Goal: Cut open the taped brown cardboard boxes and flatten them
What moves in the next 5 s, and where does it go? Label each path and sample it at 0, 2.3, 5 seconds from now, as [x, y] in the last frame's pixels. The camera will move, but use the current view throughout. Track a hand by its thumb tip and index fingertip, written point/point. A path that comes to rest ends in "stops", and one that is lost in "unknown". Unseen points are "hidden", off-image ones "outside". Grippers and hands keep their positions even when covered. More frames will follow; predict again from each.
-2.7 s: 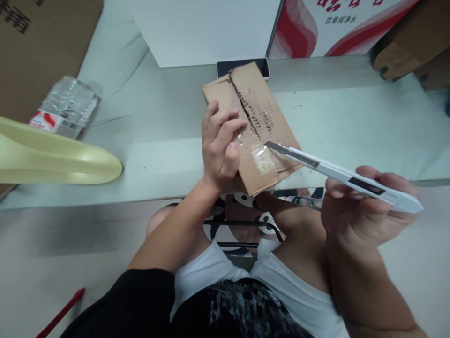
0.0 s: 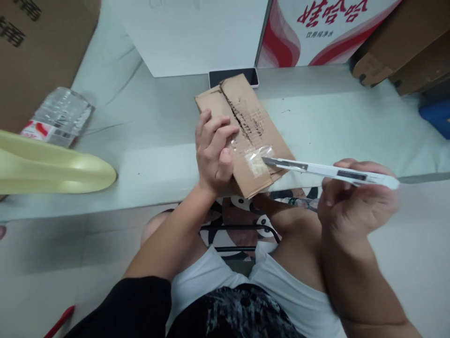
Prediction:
white utility knife: [332, 173] [294, 145] [294, 145]
taped brown cardboard box: [246, 134] [236, 108] [252, 186]
left hand: [230, 152]/[238, 134] [180, 129]/[171, 115] unknown
right hand: [380, 186]/[349, 168] [264, 167]/[265, 146] [305, 156]/[305, 147]

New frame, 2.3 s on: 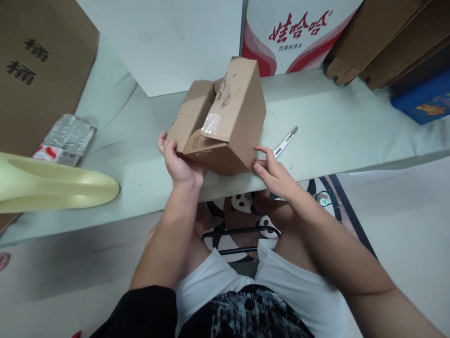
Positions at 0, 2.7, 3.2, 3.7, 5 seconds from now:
taped brown cardboard box: [221, 117] [243, 184] [245, 172] [225, 128] outside
right hand: [252, 166]/[252, 147] [285, 152]/[286, 144] [307, 139]/[302, 142] [280, 162]/[275, 156] outside

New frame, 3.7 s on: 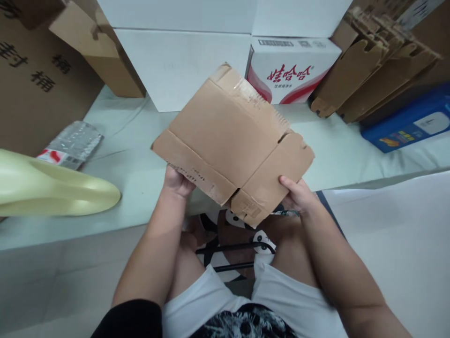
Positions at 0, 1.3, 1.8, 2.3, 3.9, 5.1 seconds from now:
taped brown cardboard box: [233, 146] [437, 50] [402, 43] [394, 66] hidden hidden
taped brown cardboard box: [109, 58] [109, 58] [109, 58] [109, 58] [109, 58] [219, 159]
right hand: [281, 177]/[275, 171] [417, 104]/[434, 97] [415, 55]/[410, 62] [331, 107]/[328, 105] [109, 100]/[98, 76] [261, 172]/[301, 143]

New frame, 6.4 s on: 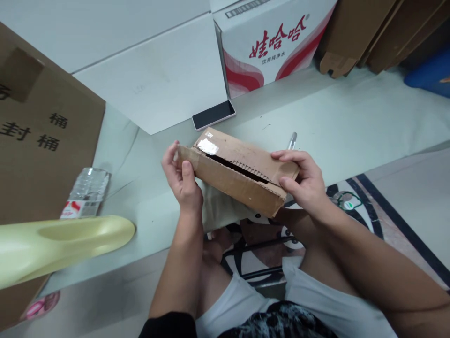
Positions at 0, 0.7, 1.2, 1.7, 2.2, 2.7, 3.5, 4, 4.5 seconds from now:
white utility knife: [292, 143] [292, 143] [292, 143] [292, 143] [292, 143] [292, 143] [286, 150] [333, 150] [314, 222]
taped brown cardboard box: [239, 172] [241, 172] [212, 162] [206, 140] [249, 150] [242, 154] stops
left hand: [188, 164]/[177, 145] [201, 164]/[208, 151] unknown
right hand: [276, 177]/[277, 162] [278, 181]/[272, 166] [267, 174]/[250, 173] [251, 209]/[239, 176] [282, 183]/[272, 162] [275, 181]/[266, 167] [276, 171]/[277, 166] [315, 175]/[325, 146] [315, 245]/[288, 212]

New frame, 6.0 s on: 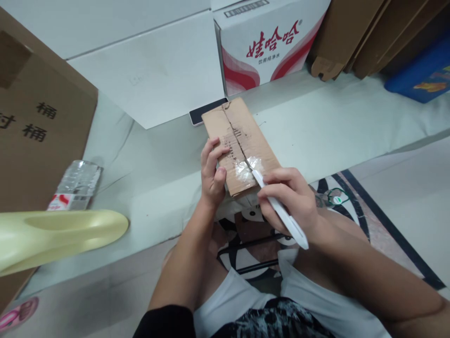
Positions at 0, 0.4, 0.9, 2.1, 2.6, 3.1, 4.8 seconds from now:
white utility knife: [277, 205] [280, 201] [304, 212] hidden [312, 216] hidden hidden
right hand: [261, 194]/[259, 199] [262, 188]/[259, 187] [267, 193]/[268, 191] unknown

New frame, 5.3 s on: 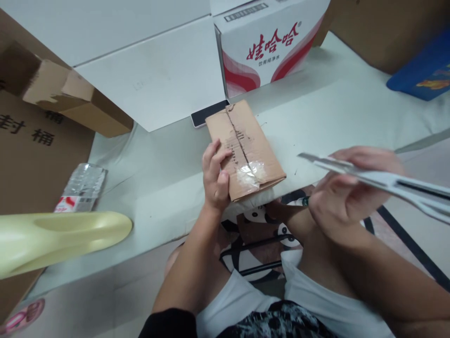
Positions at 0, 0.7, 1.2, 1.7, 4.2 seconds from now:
white utility knife: [380, 180] [312, 170] [282, 166] [282, 166] hidden
taped brown cardboard box: [245, 151] [237, 146] [208, 146] [210, 154] [230, 192]
left hand: [226, 176]/[231, 155] [223, 179]/[204, 150] [178, 173]/[169, 164] [185, 168]/[192, 165] [179, 167]/[191, 171]
right hand: [284, 175]/[278, 153] [271, 161]/[266, 150] [246, 168]/[244, 149] [244, 181]/[248, 141] [260, 167]/[256, 164]

